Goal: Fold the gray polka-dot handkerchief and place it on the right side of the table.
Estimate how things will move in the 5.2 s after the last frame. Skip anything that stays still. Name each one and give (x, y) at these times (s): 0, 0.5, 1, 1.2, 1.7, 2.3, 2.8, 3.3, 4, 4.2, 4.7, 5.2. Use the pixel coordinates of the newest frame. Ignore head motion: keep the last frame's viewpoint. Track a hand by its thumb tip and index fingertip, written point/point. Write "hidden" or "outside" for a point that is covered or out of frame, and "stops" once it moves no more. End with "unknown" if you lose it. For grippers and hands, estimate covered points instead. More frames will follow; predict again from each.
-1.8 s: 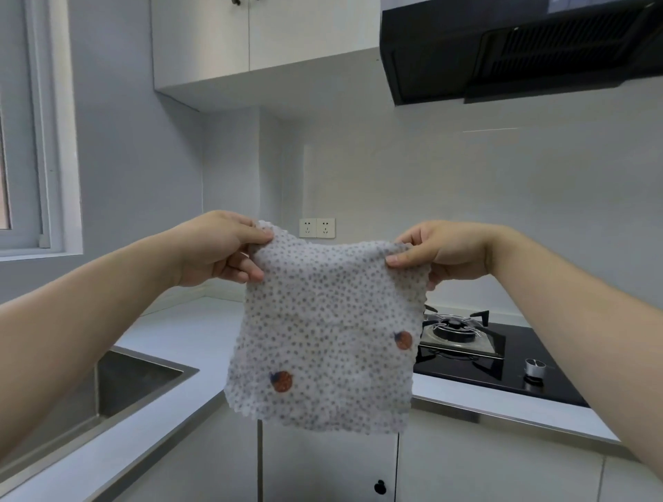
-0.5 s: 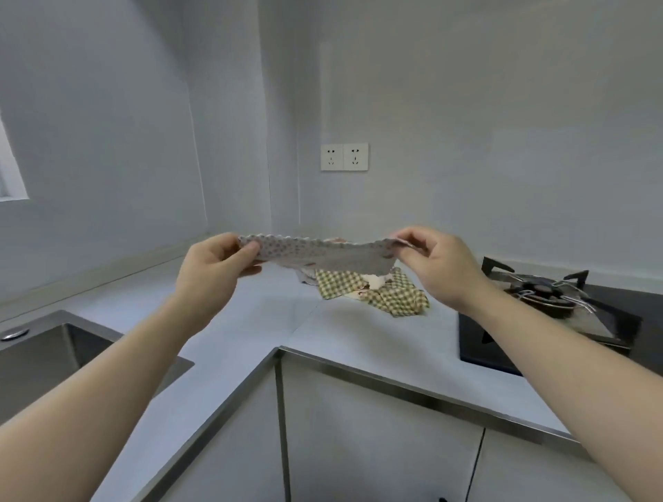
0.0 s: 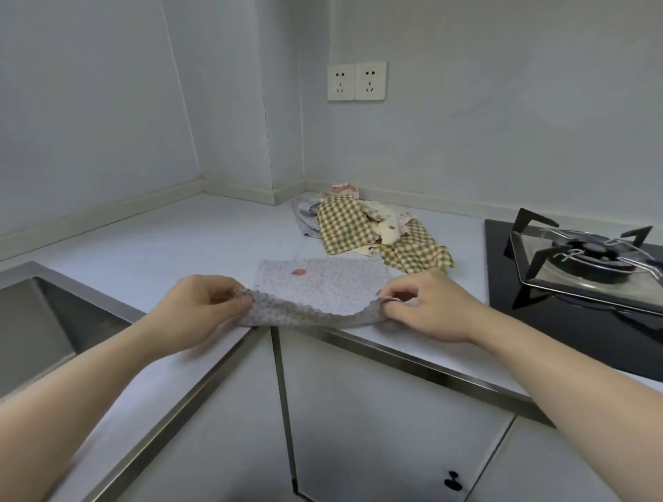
gray polka-dot handkerchief: (317, 294) (316, 283) (316, 281) (320, 281) (321, 278) (321, 275) (319, 262) (318, 255) (319, 283) (319, 286) (333, 288) (343, 289)
left hand: (248, 299)/(246, 312) (263, 263)/(266, 266) (268, 262)/(266, 259) (268, 268)/(264, 252) (271, 263)/(266, 246) (269, 249)/(262, 255) (263, 224)/(259, 232) (256, 214)/(259, 224) (315, 278)/(306, 263) (306, 276)/(295, 257) (328, 276)/(315, 244) (347, 313)/(342, 270)
right hand: (384, 306)/(381, 316) (363, 257)/(363, 262) (362, 263)/(361, 262) (364, 263)/(368, 251) (370, 257)/(373, 247) (377, 248)/(376, 245) (376, 238)/(374, 238) (382, 226)/(379, 224) (325, 277)/(326, 260) (332, 280)/(335, 260) (364, 266)/(373, 278) (365, 262)/(359, 247)

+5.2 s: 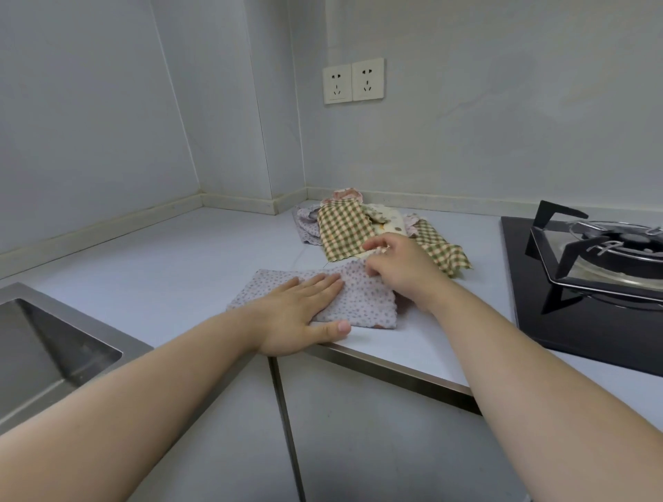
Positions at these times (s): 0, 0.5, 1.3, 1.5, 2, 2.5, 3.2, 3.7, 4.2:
gray polka-dot handkerchief: (345, 297) (332, 281) (311, 280) (305, 294) (303, 294) (295, 296) (307, 269) (300, 265) (288, 259)
left hand: (349, 325)/(344, 277) (348, 284)/(348, 297) (283, 264)/(291, 248) (269, 281)/(276, 262) (260, 287)/(254, 276) (260, 294)/(282, 298) (288, 268)/(286, 268) (303, 239)/(294, 226) (293, 218)/(294, 209)
right hand: (369, 266)/(362, 249) (376, 240)/(370, 213) (345, 289)/(340, 247) (340, 289)/(337, 250) (341, 286)/(334, 258) (314, 310)/(300, 299) (330, 266)/(320, 253) (328, 256)/(330, 224) (316, 259)/(329, 255)

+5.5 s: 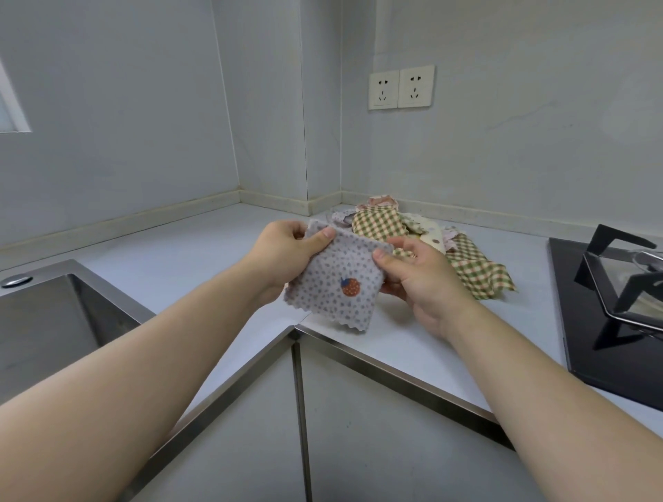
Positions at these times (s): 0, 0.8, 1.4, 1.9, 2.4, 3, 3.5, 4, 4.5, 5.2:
gray polka-dot handkerchief: (338, 276) (363, 275) (365, 288) (363, 286) (337, 280) (339, 279) (355, 288) (354, 283) (350, 273) (344, 271)
left hand: (334, 225)/(327, 241) (323, 222)/(332, 241) (336, 239)/(345, 260) (333, 232)/(337, 256) (304, 244)/(313, 257) (306, 256)/(315, 259) (325, 250)/(330, 261) (319, 246)/(322, 256) (304, 238)/(308, 254) (300, 237)/(305, 250)
right hand: (374, 253)/(379, 247) (401, 221)/(392, 247) (396, 228)/(386, 255) (389, 238)/(388, 269) (377, 235)/(369, 256) (353, 281)/(352, 261) (367, 276)/(370, 268) (367, 274)/(363, 282) (380, 271)/(363, 271) (376, 279)/(359, 270)

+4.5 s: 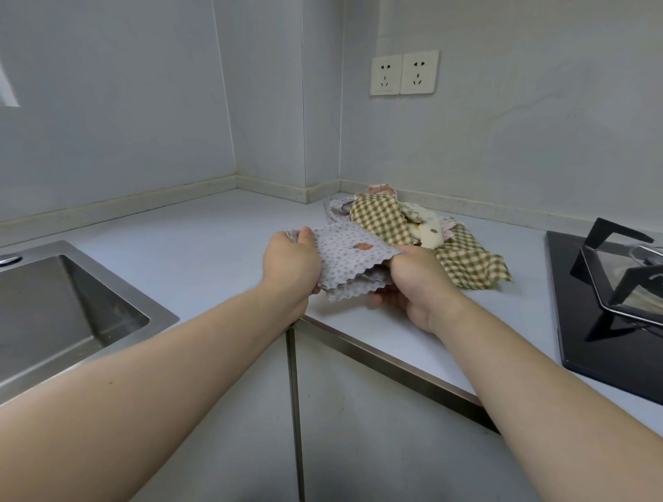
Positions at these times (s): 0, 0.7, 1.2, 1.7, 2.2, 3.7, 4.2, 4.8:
gray polka-dot handkerchief: (347, 260) (341, 258) (351, 259) (364, 262) (384, 264) hidden hidden hidden
left hand: (301, 224)/(305, 241) (297, 222)/(302, 236) (317, 211)/(323, 226) (331, 216)/(345, 236) (358, 214)/(361, 239) unknown
right hand: (377, 259)/(359, 258) (372, 267)/(356, 257) (387, 213)/(367, 243) (407, 206)/(397, 224) (428, 221)/(413, 237) unknown

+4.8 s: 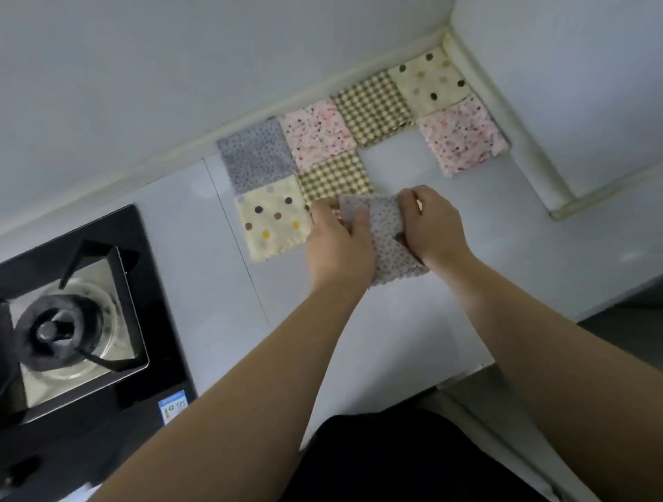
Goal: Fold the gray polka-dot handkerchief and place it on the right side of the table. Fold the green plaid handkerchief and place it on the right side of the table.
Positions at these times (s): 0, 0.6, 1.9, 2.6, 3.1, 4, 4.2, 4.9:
gray polka-dot handkerchief: (383, 238) (405, 149) (403, 159) stops
left hand: (356, 203)/(345, 207) (383, 168)/(378, 132) (366, 210)/(374, 204) (189, 379)/(205, 371) outside outside outside outside
right hand: (407, 188)/(400, 198) (435, 147)/(432, 120) (418, 188)/(399, 177) (245, 321)/(231, 331) outside outside outside outside

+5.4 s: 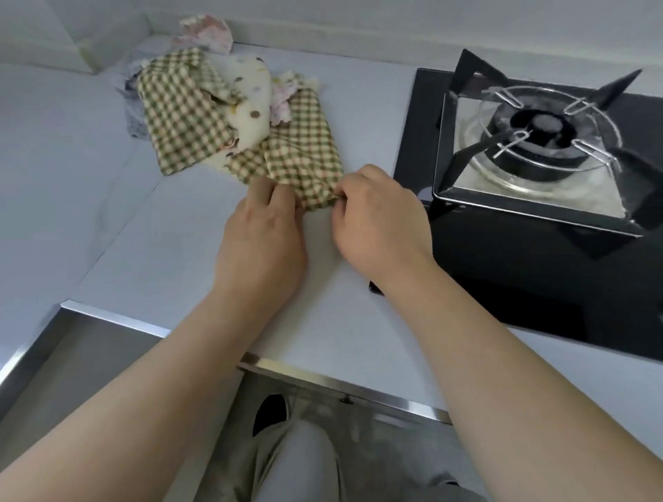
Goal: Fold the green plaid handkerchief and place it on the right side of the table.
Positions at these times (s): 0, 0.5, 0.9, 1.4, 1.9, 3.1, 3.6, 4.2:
green plaid handkerchief: (300, 160) (303, 165) (297, 175) (298, 176) (322, 166) outside outside (305, 480)
left hand: (291, 207)/(285, 215) (293, 221)/(291, 229) (285, 219)/(287, 226) (303, 246)/(295, 223) (246, 131)/(255, 142) unknown
right hand: (347, 198)/(341, 194) (358, 218)/(343, 214) (355, 259)/(339, 238) (345, 241)/(340, 228) (385, 167)/(355, 166) unknown

